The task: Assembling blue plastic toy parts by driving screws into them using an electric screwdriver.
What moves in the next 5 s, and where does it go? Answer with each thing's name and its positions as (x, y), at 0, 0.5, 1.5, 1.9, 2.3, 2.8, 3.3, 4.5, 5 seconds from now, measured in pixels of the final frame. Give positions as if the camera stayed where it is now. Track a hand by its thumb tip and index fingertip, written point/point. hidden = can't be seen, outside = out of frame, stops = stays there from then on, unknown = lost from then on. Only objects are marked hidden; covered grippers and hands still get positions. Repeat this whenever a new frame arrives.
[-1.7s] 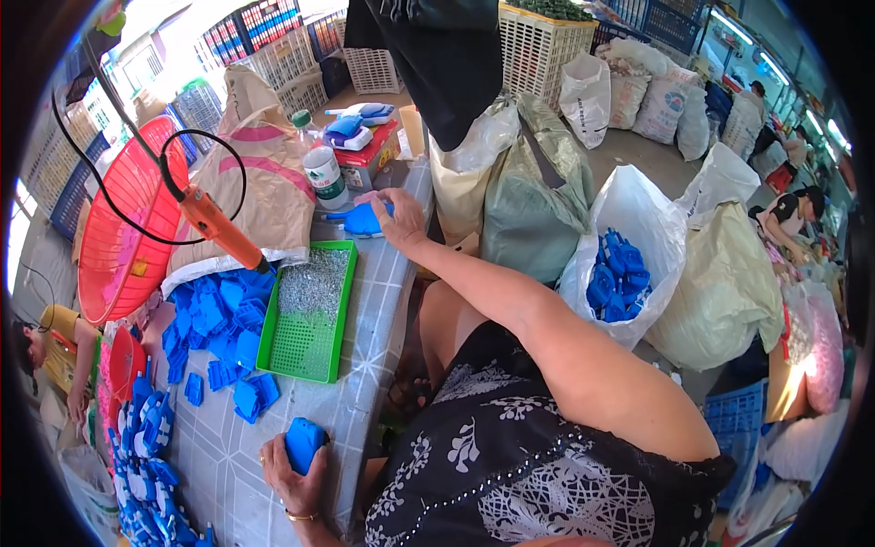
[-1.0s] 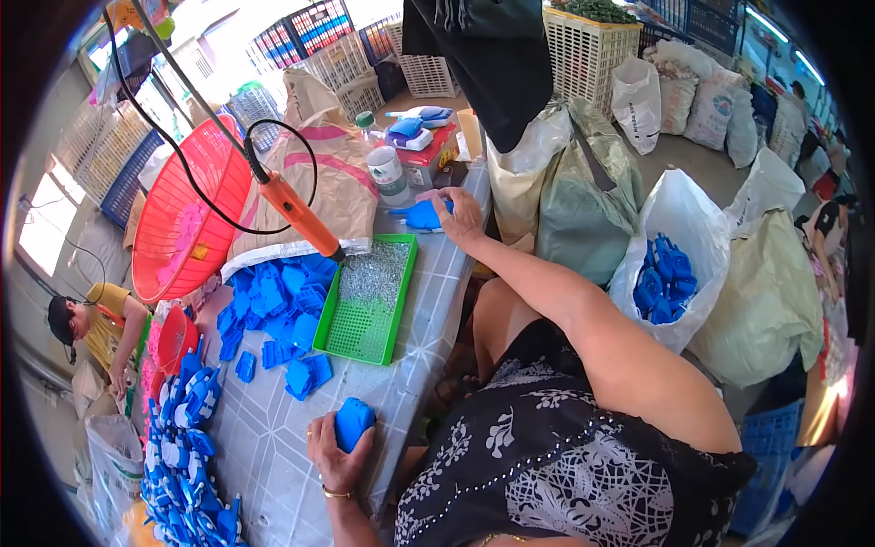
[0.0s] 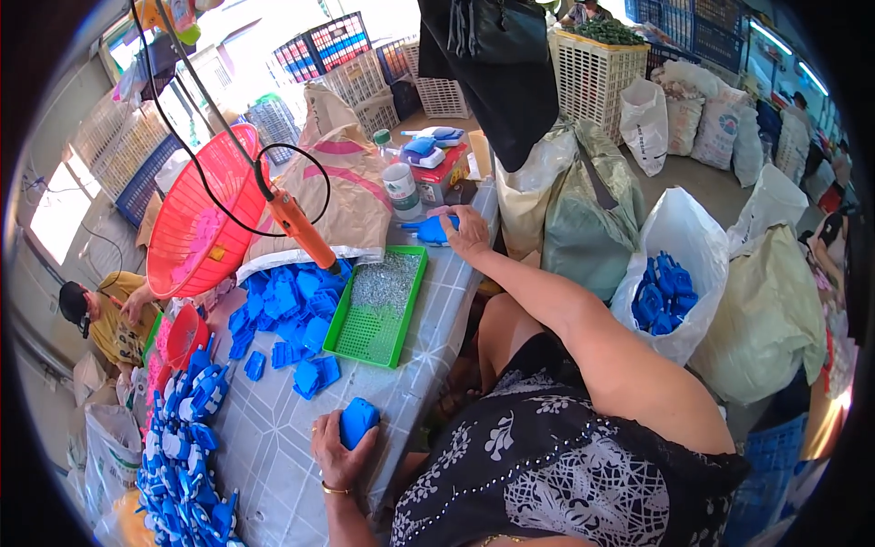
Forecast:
blue plastic toy with cover fitted: (358, 423) (357, 424) (358, 424) (358, 424) (358, 425) (348, 420) (340, 408) stops
left hand: (374, 433)/(342, 415) (373, 434)/(341, 416) (374, 434)/(343, 416) (374, 435)/(344, 416) (373, 436)/(343, 417) (363, 431)/(334, 413) (352, 427)/(321, 414) (352, 415)/(319, 405) (352, 413)/(317, 403)
right hand: (441, 219)/(448, 213) (440, 221)/(445, 214) (441, 221)/(440, 214) (442, 221)/(442, 213) (441, 221)/(443, 213) (453, 209)/(452, 204) (351, 511)/(335, 512) outside outside

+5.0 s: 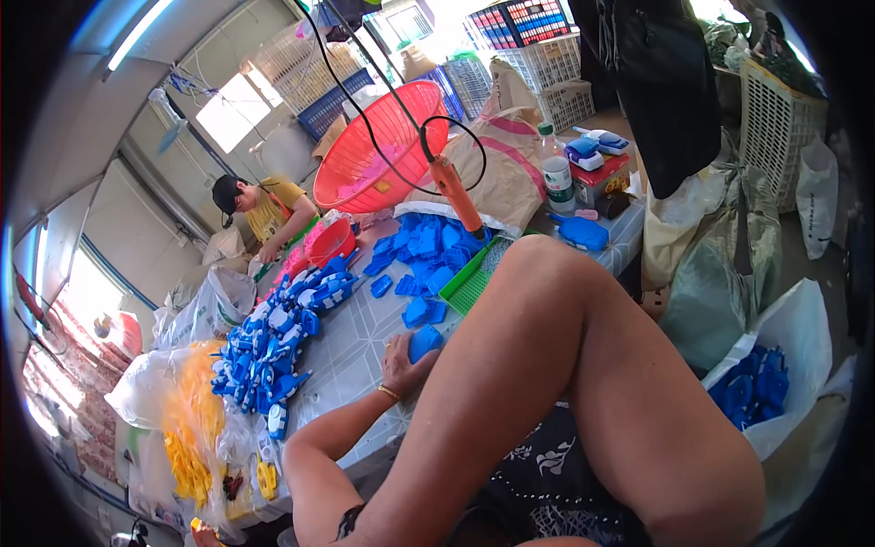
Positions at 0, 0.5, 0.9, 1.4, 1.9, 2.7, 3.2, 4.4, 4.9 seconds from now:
orange electric screwdriver: (455, 194) (455, 194) (455, 194) (455, 194) (455, 194) (455, 194) (455, 200) (436, 246) (439, 247)
right hand: outside (396, 538)/(367, 546) outside outside (441, 398)/(425, 393) (483, 178)/(485, 164) (470, 197)/(475, 186) (446, 253)/(452, 250) (448, 254)/(454, 252)

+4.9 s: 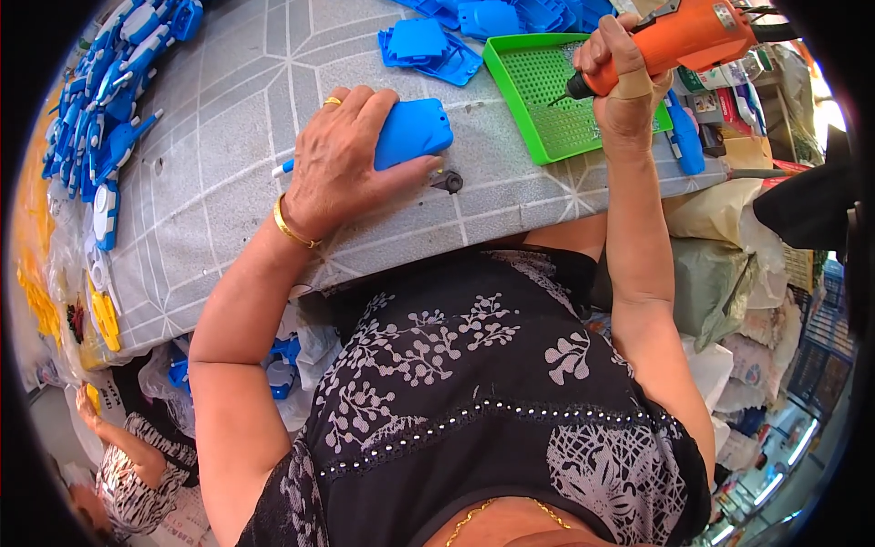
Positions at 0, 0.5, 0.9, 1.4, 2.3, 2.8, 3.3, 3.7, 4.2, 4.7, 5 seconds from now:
orange electric screwdriver: (675, 40) (680, 31) (611, 9) (592, 12) (572, 4) (569, 9) (565, 5) (568, 3) (557, 3) outside outside
left hand: (424, 163)/(395, 102) (423, 159)/(388, 113) (428, 158)/(392, 113) (431, 162)/(397, 105) (419, 149)/(406, 141) (409, 143)/(391, 151) (416, 145)/(398, 146) (411, 138)/(398, 138) stops
right hand: (609, 26)/(613, 30) (678, 8)/(653, 32) outside/(564, 3) outside outside outside outside outside outside outside outside

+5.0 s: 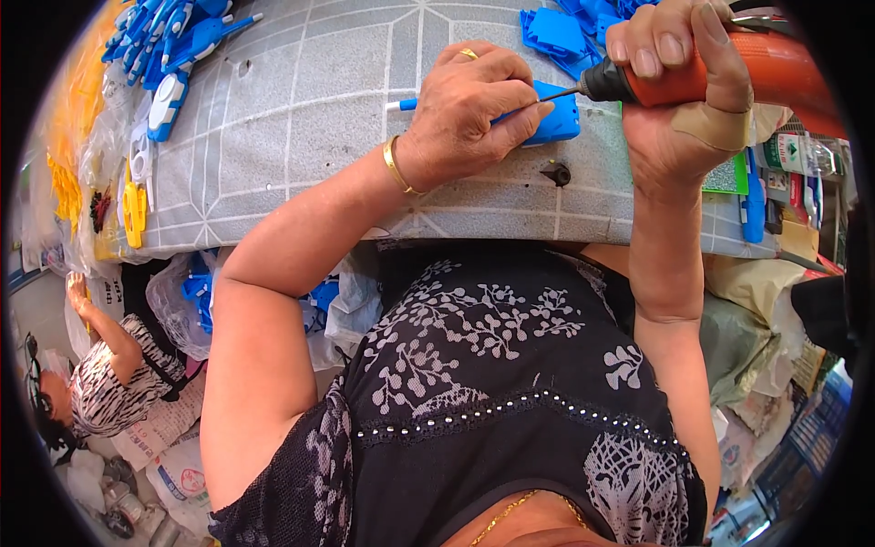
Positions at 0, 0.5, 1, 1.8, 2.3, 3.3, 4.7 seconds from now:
blue plastic toy with cover fitted: (518, 112) (518, 112) (517, 111) (519, 110) (517, 107) (520, 110) (155, 209)
left hand: (542, 115)/(529, 109) (539, 112)/(524, 106) (538, 111)/(521, 104) (534, 107)/(522, 99) (542, 139)/(528, 80) (539, 148)/(530, 82) (196, 219)/(172, 201)
right hand: outside outside outside outside (712, 9)/(704, 4) (692, 50)/(697, 45) unknown

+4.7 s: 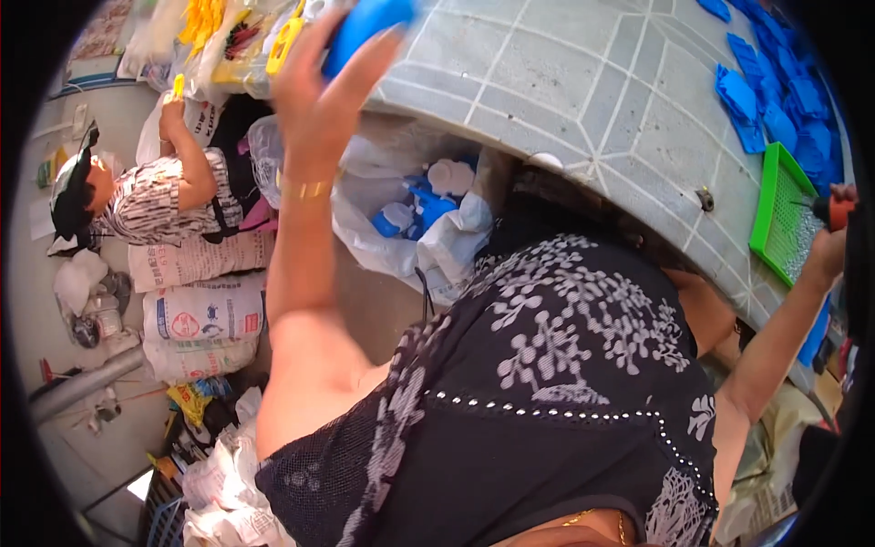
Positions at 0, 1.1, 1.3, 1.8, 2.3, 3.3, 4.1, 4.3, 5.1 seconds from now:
blue plastic toy with open back: hidden outside outside outside (665, 34) stops
left hand: (406, 57)/(378, 36) (548, 131)/(544, 83) (549, 133)/(542, 83) (550, 126)/(535, 80) (634, 118)/(636, 68) (773, 237)/(786, 212) (786, 250)/(798, 233) (787, 261)/(802, 238) (789, 256)/(803, 236)

